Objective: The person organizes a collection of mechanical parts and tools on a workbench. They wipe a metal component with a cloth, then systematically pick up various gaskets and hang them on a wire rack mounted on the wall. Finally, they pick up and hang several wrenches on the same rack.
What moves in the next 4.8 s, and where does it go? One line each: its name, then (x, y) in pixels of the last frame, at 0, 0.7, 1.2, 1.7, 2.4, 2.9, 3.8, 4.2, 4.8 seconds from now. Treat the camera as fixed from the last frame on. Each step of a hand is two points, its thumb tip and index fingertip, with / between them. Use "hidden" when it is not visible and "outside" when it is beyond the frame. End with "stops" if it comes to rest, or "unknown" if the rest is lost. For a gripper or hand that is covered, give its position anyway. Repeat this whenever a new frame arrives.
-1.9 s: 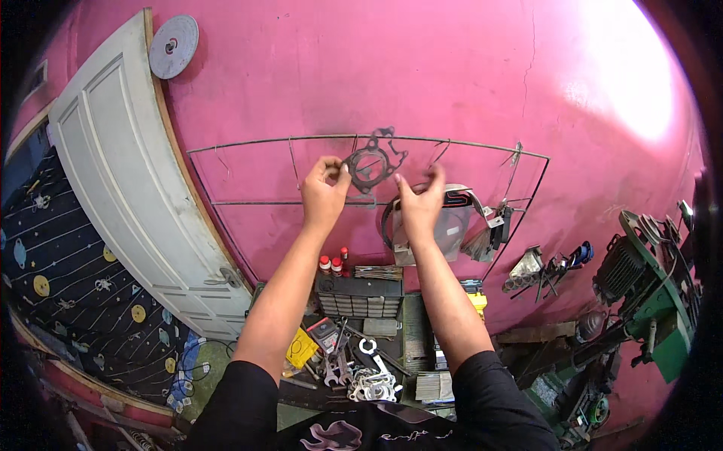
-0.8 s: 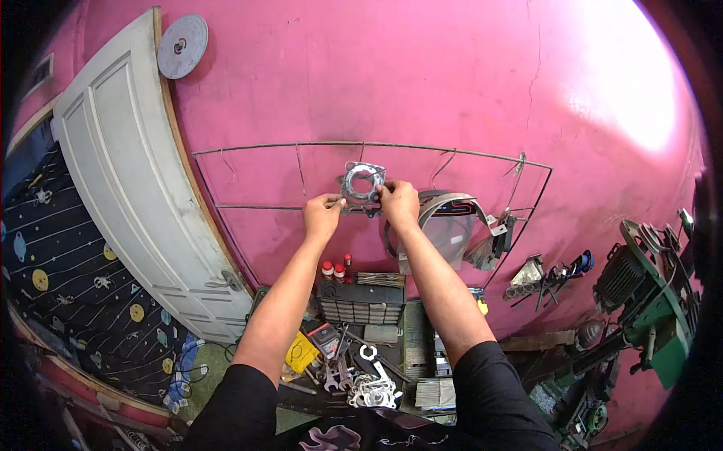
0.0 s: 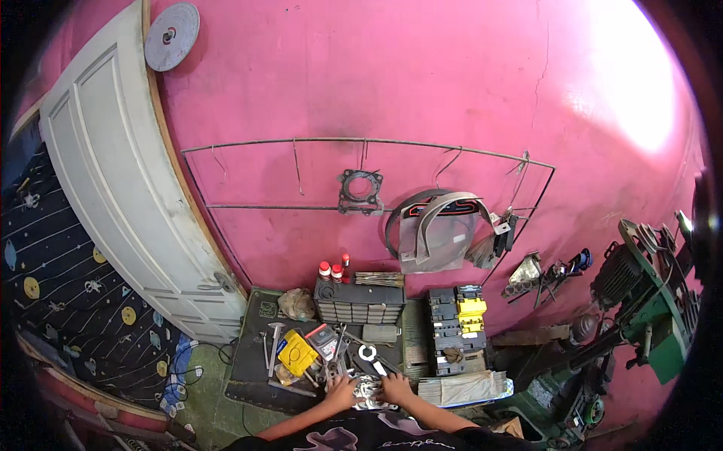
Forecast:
silver four-hole gasket: (368, 391) (374, 392) (377, 385) (372, 336) (372, 244) (377, 182) (362, 189) stops
left hand: (362, 398)/(359, 379) (364, 395)/(362, 385) (368, 385)/(364, 383) (353, 346)/(352, 350) (364, 251)/(358, 243) (357, 194)/(356, 190) (354, 324)/(355, 313) (363, 406)/(367, 386) (359, 395)/(363, 384)
right hand: (374, 398)/(382, 378) (379, 391)/(383, 381) (383, 380)/(386, 375) (389, 344)/(396, 330) (398, 241)/(395, 223) (398, 183)/(398, 181) (361, 332)/(367, 323) (379, 393)/(378, 382) (382, 390)/(385, 378)

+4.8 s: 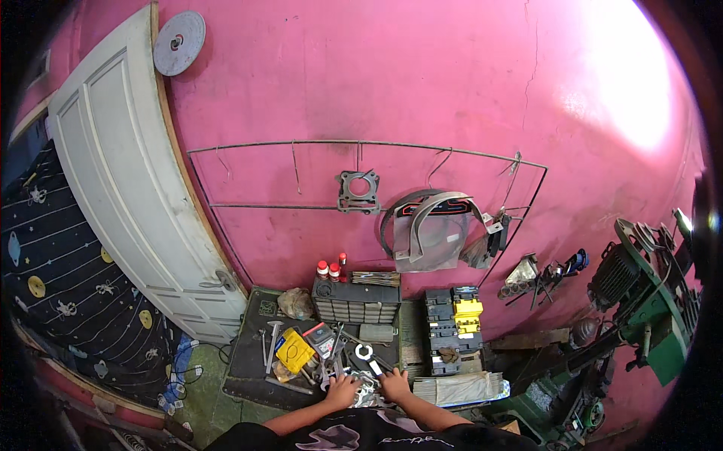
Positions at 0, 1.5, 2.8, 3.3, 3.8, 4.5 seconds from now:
blue-grey lobed gasket: (368, 390) (368, 271) (358, 193) stops
left hand: (355, 395)/(360, 384) (348, 289)/(352, 288) (349, 267)/(347, 261) (358, 403)/(365, 381) (355, 399)/(360, 390) (353, 393)/(360, 384)
right hand: (379, 390)/(381, 379) (385, 279)/(388, 272) (377, 263)/(381, 250) (373, 398)/(380, 378) (371, 395)/(370, 378) (371, 392)/(364, 385)

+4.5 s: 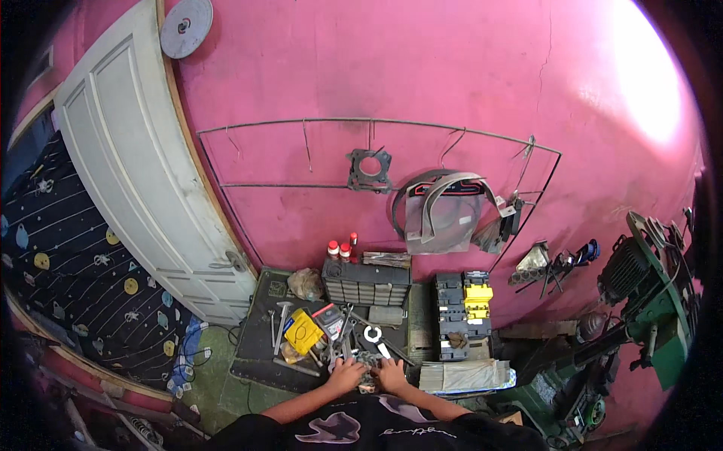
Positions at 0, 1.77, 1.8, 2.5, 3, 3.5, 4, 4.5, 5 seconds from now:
thin dark steel gasket: (368, 365) (369, 304) (371, 300) (374, 160) (373, 169) stops
left hand: (360, 377)/(368, 367) (363, 316)/(361, 322) (362, 311)/(361, 316) (361, 175)/(359, 178) (363, 278)/(363, 271) (355, 388)/(365, 378) (359, 391)/(368, 384) (363, 387)/(369, 379) (364, 378)/(366, 371)
right hand: (378, 376)/(371, 368) (380, 324)/(380, 321) (380, 319)/(380, 315) (383, 184)/(401, 162) (379, 287)/(381, 274) (382, 387)/(373, 379) (383, 385)/(378, 382) (381, 386)/(380, 381) (381, 380)/(381, 373)

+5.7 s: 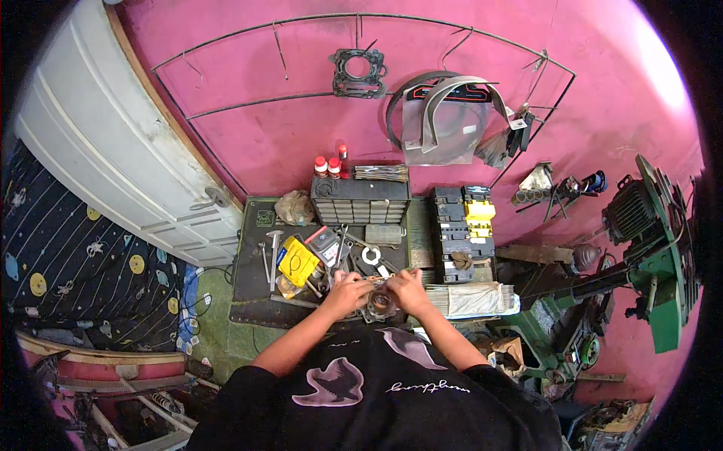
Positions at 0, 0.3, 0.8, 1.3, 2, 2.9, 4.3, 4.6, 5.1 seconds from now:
silver gasket with round side hole: (378, 284) (386, 251) (377, 193) (375, 49) (358, 74) (358, 74) (358, 74) hidden hidden
wide silver plate gasket: hidden hidden hidden hidden (382, 298) (377, 293) (382, 143) (379, 41) (360, 77)
left hand: (367, 299)/(372, 288) (369, 258)/(366, 253) (352, 209)/(353, 208) (349, 67)/(349, 68) (354, 161)/(351, 153) (363, 320)/(376, 306) (349, 167)/(348, 161) (341, 76)/(341, 73) (335, 106)/(335, 102)
right hand: (390, 293)/(389, 289) (401, 248)/(406, 245) (389, 216)/(392, 209) (389, 74)/(412, 57) (376, 171)/(387, 151) (387, 316)/(378, 308) (393, 168)/(395, 164) (387, 76)/(395, 74) (371, 103)/(380, 104)

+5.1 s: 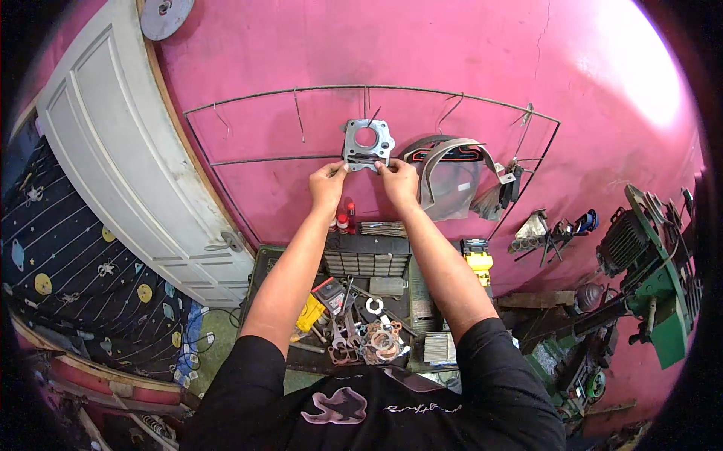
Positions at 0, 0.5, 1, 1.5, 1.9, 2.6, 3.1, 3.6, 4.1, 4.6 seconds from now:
dark gasket with shiny ring: hidden (383, 338) (383, 342) (377, 320) (379, 291) (381, 273) (383, 156) (364, 138) stops
left hand: (346, 167)/(346, 163) (364, 360)/(376, 342) (370, 362)/(376, 348) (372, 323)/(373, 318) (369, 293)/(363, 289) (367, 280)/(368, 288) (360, 186)/(361, 187) (347, 163)/(348, 165) (364, 313)/(366, 299) (366, 360)/(372, 341)
right hand: (377, 165)/(385, 166) (387, 356)/(376, 346) (386, 359)/(379, 352) (390, 320)/(387, 311) (390, 285)/(392, 278) (394, 282)/(399, 275) (404, 180)/(412, 165) (382, 154)/(387, 142) (376, 313)/(373, 288) (381, 355)/(379, 338)

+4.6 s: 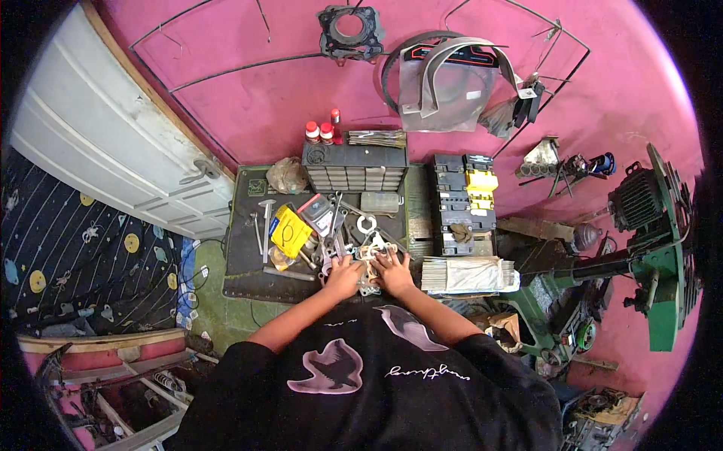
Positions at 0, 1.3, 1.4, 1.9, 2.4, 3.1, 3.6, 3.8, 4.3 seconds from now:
thin silver four-hole gasket: (373, 265) (362, 224) (365, 206) (363, 15) (352, 40) stops
left hand: (359, 285)/(365, 264) (347, 226)/(344, 223) (345, 210)/(342, 204) (335, 32)/(333, 32) (329, 56)/(328, 59) (360, 291)/(369, 273) (368, 291)/(374, 275) (365, 288)/(370, 278) (363, 281)/(369, 269)
right hand: (375, 279)/(372, 261) (377, 235)/(380, 219) (377, 217)/(379, 207) (387, 34)/(396, 22) (377, 57)/(378, 40) (383, 284)/(375, 273) (385, 282)/(383, 274) (384, 282)/(382, 275) (386, 267)/(383, 262)

